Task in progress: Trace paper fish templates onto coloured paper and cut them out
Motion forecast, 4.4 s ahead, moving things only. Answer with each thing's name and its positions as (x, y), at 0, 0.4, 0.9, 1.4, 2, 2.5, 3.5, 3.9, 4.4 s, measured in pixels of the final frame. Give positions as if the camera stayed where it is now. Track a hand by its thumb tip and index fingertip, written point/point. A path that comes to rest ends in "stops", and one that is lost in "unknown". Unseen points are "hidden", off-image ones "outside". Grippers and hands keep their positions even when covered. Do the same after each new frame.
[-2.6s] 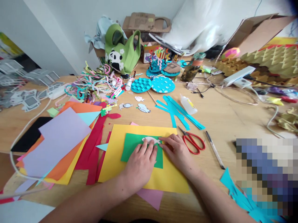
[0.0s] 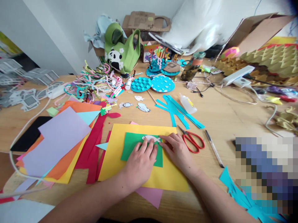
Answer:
clear pen with black ends: (214, 149) (214, 149) (212, 140) (222, 129) (160, 123) (152, 125) (151, 125) (151, 126) (153, 126)
left hand: (153, 157)/(157, 145) (155, 157)/(157, 146) (154, 158)/(157, 146) (155, 158)/(156, 145) (163, 166)/(157, 146) (164, 165)/(157, 146) stops
right hand: (162, 142)/(159, 138) (171, 137)/(167, 135) (216, 144)/(215, 147) (225, 125)/(231, 112) (161, 120)/(155, 122) (150, 121)/(150, 127) (144, 127)/(146, 131) (144, 127)/(147, 132) (147, 125)/(149, 131)

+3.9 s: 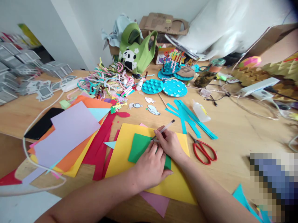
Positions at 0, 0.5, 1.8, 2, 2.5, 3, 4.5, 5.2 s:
clear pen with black ends: (163, 130) (166, 130) (171, 129) (175, 134) (179, 135) (182, 135) (184, 136) (187, 135)
left hand: (173, 173)/(166, 149) (172, 171)/(165, 148) (172, 169)/(166, 147) (172, 168)/(166, 146) (172, 168)/(167, 147) (171, 167)/(167, 147) (171, 164)/(170, 147) (173, 162)/(170, 146)
right hand: (155, 130)/(157, 135) (158, 129)/(159, 135) (162, 131)/(164, 136) (164, 134)/(165, 139) (166, 132)/(167, 138) (170, 133)/(171, 139) (173, 136)/(173, 140) (176, 135)/(177, 139)

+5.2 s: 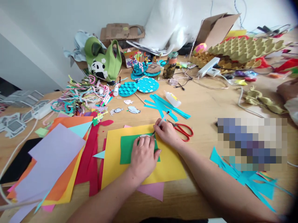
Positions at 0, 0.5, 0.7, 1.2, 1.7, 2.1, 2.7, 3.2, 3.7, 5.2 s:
clear pen with black ends: (161, 123) (162, 122) (163, 121) (163, 122) (163, 122) (163, 123) (169, 131) (169, 133) stops
right hand: (155, 126)/(157, 129) (157, 125)/(159, 127) (158, 124)/(159, 127) (158, 124)/(160, 127) (158, 125)/(160, 128) (158, 125)/(160, 128) (158, 131)/(161, 135) (158, 132)/(161, 137) (158, 132)/(162, 136) (156, 133)/(160, 138)

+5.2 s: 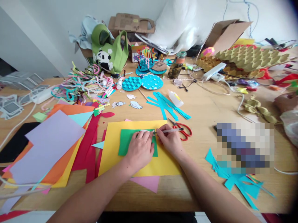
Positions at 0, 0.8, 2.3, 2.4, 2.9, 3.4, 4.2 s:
clear pen with black ends: (169, 131) (170, 131) (163, 136) (163, 136) (161, 135) (152, 120) (143, 120)
left hand: (154, 144)/(154, 133) (153, 144)/(155, 133) (155, 145)/(154, 133) (156, 145)/(154, 133) (156, 147)/(153, 135) (156, 148)/(150, 139) (156, 149)/(150, 140)
right hand: (157, 129)/(160, 134) (160, 131)/(163, 136) (158, 130)/(153, 128) (158, 130)/(153, 128) (156, 130)/(154, 130) (146, 117)/(141, 123) (138, 122)/(141, 126)

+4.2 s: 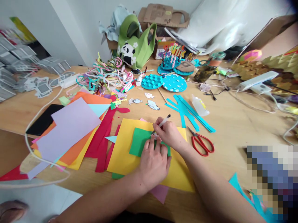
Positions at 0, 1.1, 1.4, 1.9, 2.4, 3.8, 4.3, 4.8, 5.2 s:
clear pen with black ends: (162, 124) (160, 125) (160, 126) (160, 126) (159, 126) (158, 127) (157, 128) (175, 120) (219, 139)
left hand: (169, 157)/(163, 146) (169, 158)/(164, 147) (169, 157)/(164, 145) (169, 157)/(164, 145) (169, 157)/(164, 145) (169, 157)/(164, 147) (168, 158)/(164, 147) (168, 156)/(163, 148) (156, 147)/(161, 144)
right hand: (155, 125)/(158, 129) (153, 127)/(156, 130) (153, 126)/(156, 130) (153, 127)/(156, 130) (153, 127)/(156, 130) (152, 128)/(155, 131) (152, 128)/(154, 132) (161, 119)/(165, 123) (205, 134)/(204, 135)

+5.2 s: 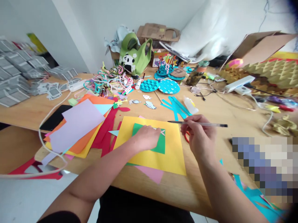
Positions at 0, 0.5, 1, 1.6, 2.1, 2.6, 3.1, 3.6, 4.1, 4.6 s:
clear pen with black ends: (197, 123) (168, 137) (164, 137) (163, 136) (165, 136) (166, 136) (168, 135) (170, 135) (172, 133) (173, 132)
left hand: (152, 138)/(157, 136) (149, 130)/(155, 131) (149, 130)/(155, 131) (149, 131)/(155, 131) (147, 131)/(154, 132) (148, 132)/(154, 133) (148, 132)/(153, 134) (148, 133)/(153, 134) (149, 134)/(155, 134) (151, 133)/(159, 133)
right hand: (188, 121)/(187, 122) (161, 137)/(159, 136) (158, 136)/(156, 134) (157, 136)/(155, 134) (159, 136)/(158, 135) (160, 136)/(159, 136) (162, 135)/(161, 136) (165, 135)/(163, 137) (167, 133)/(166, 136) (169, 132)/(168, 134)

